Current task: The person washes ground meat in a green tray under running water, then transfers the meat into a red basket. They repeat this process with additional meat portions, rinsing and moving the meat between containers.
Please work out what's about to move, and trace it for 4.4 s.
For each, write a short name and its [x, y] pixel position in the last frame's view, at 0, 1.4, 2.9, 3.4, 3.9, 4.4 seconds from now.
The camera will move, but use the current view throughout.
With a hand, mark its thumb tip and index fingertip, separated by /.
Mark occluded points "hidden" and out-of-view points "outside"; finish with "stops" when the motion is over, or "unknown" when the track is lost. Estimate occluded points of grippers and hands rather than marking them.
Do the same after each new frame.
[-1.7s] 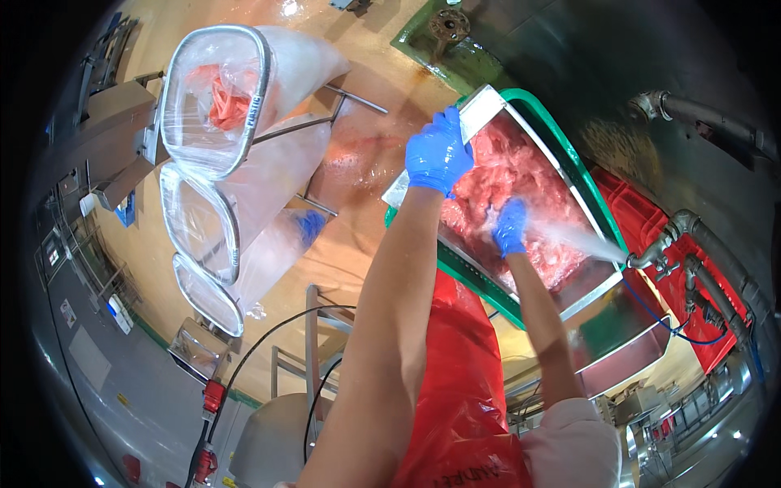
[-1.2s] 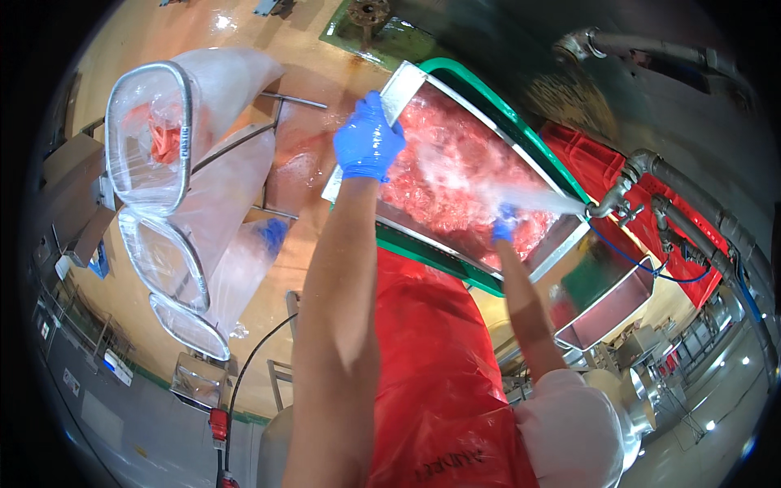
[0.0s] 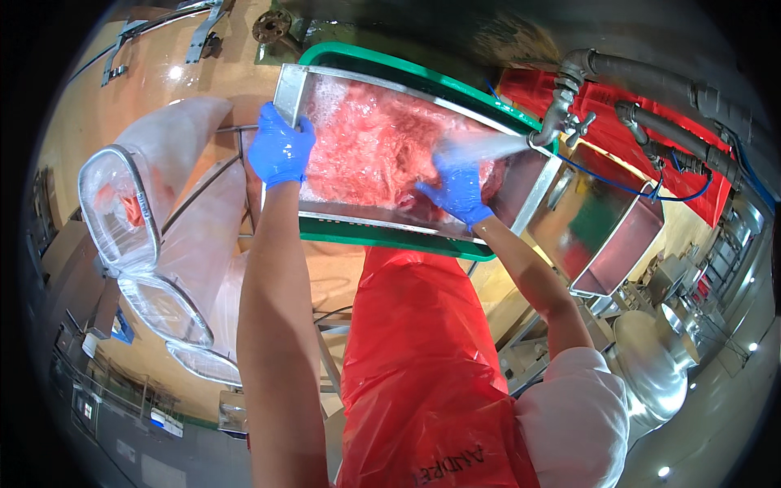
right hand: [429, 169]/[439, 165] [359, 171]/[342, 153] [365, 166]/[370, 164] [410, 187]/[409, 173] [453, 180]/[459, 168] [443, 177]/[443, 164]

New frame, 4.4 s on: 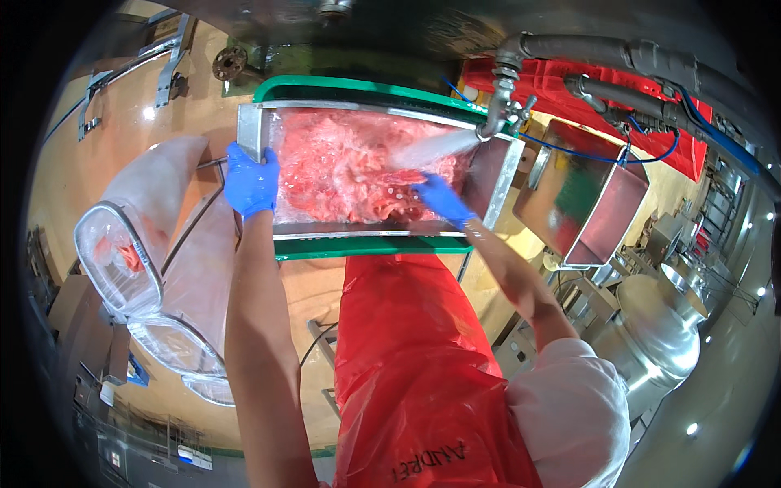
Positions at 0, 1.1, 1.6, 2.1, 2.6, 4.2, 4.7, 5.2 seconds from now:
right hand: [414, 179]/[412, 166] [343, 197]/[349, 189] [299, 173]/[301, 153] [416, 207]/[419, 203] [344, 175]/[356, 177] [405, 164]/[394, 158] [318, 159]/[317, 136] [388, 169]/[397, 179]

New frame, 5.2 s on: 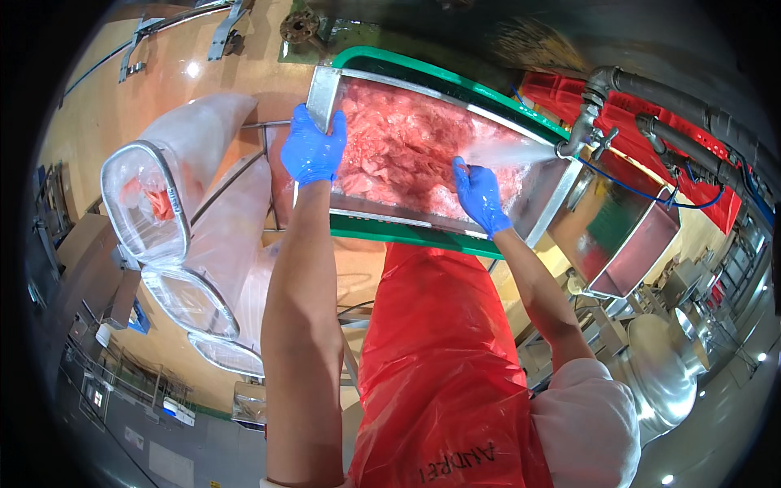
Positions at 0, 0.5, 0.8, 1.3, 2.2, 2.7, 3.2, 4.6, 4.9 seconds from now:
pile of pink raw meat: [417, 151] [417, 155] [419, 156] [426, 159] [429, 157] [422, 161] [432, 156] [431, 169] [440, 164]
left hand: [342, 113]/[307, 111] [337, 113]/[305, 111] [337, 114]/[306, 111] [371, 149]/[364, 116] [411, 127]/[381, 89] [448, 182]/[446, 159] [374, 171]/[351, 153] [408, 140]/[417, 147] [384, 107]/[358, 80]
right hand: [451, 165]/[457, 176] [428, 178]/[439, 155] [456, 200]/[458, 188] [484, 176]/[486, 172] [473, 127]/[478, 118] [366, 138]/[375, 115] [422, 204]/[439, 196] [464, 170]/[444, 165] [529, 154]/[524, 148]

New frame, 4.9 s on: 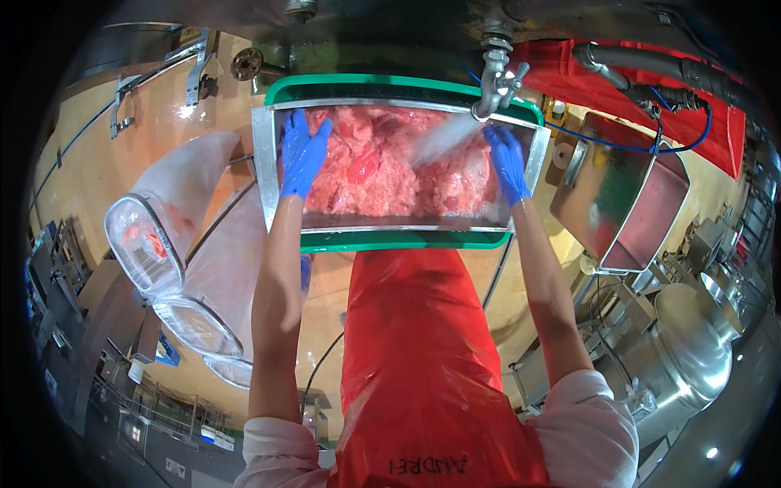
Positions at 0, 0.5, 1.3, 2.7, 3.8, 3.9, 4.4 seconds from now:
left hand: [326, 122]/[298, 103] [398, 140]/[391, 145] [322, 176]/[312, 162] [356, 133]/[362, 129] [377, 158]/[377, 159] [393, 157]/[390, 155] [393, 189]/[389, 185]
right hand: [486, 130]/[483, 125] [399, 184]/[409, 179] [406, 205]/[405, 202] [384, 153]/[386, 150] [469, 146]/[474, 138] [445, 160]/[451, 148] [355, 436]/[336, 428]

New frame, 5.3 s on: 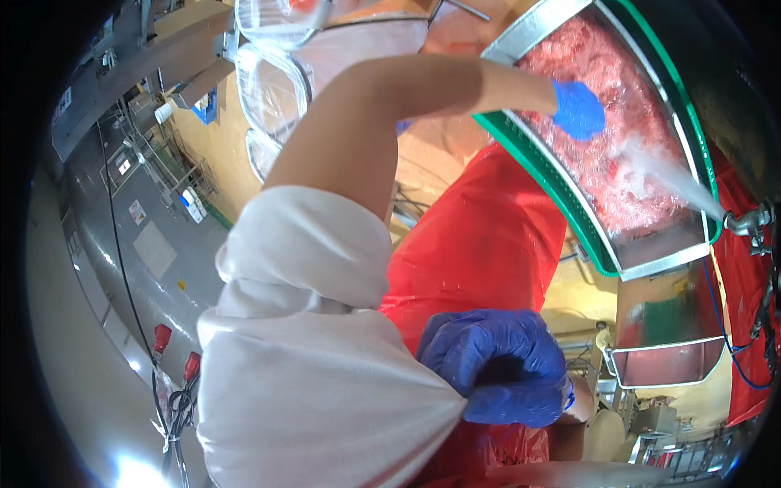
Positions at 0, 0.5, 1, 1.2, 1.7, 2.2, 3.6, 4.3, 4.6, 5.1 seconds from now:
pile of pink raw meat: [604, 132] [614, 170] [612, 159] [599, 134] [598, 124] [592, 123] [577, 123] [604, 132] [601, 137] [598, 140]
left hand: [587, 134]/[579, 127] [594, 132]/[589, 129] [601, 113]/[605, 107] [601, 67]/[584, 35] [608, 127]/[605, 120] [564, 153]/[558, 138] [595, 66]/[597, 74] [557, 114]/[549, 102] [601, 79]/[597, 69] [596, 174]/[578, 157]
right hand: [429, 400]/[424, 378] [442, 378]/[426, 357] [546, 241]/[533, 223] [667, 205]/[677, 202] [594, 140]/[596, 132] [581, 152]/[586, 157] [588, 114]/[594, 120] [568, 131]/[574, 134] [615, 205]/[615, 196] [595, 139]/[597, 140]

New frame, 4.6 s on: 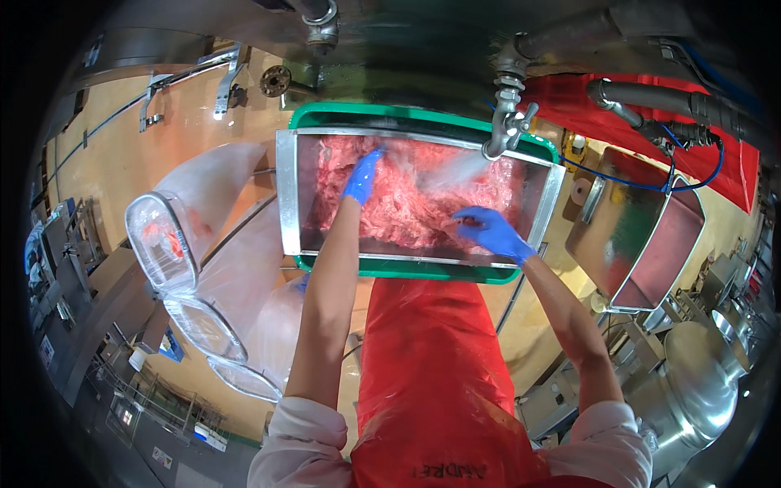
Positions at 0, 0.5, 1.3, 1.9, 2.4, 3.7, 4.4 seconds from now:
left hand: [382, 152]/[381, 145] [434, 223]/[417, 222] [361, 164]/[348, 144] [428, 251]/[410, 243] [411, 210]/[412, 205] [391, 163]/[382, 145] [361, 228]/[356, 223]
right hand: [461, 230]/[458, 223] [415, 199]/[423, 195] [475, 159]/[482, 153] [470, 226]/[467, 222] [474, 124]/[458, 132] [446, 166]/[447, 166] [509, 146]/[523, 116]

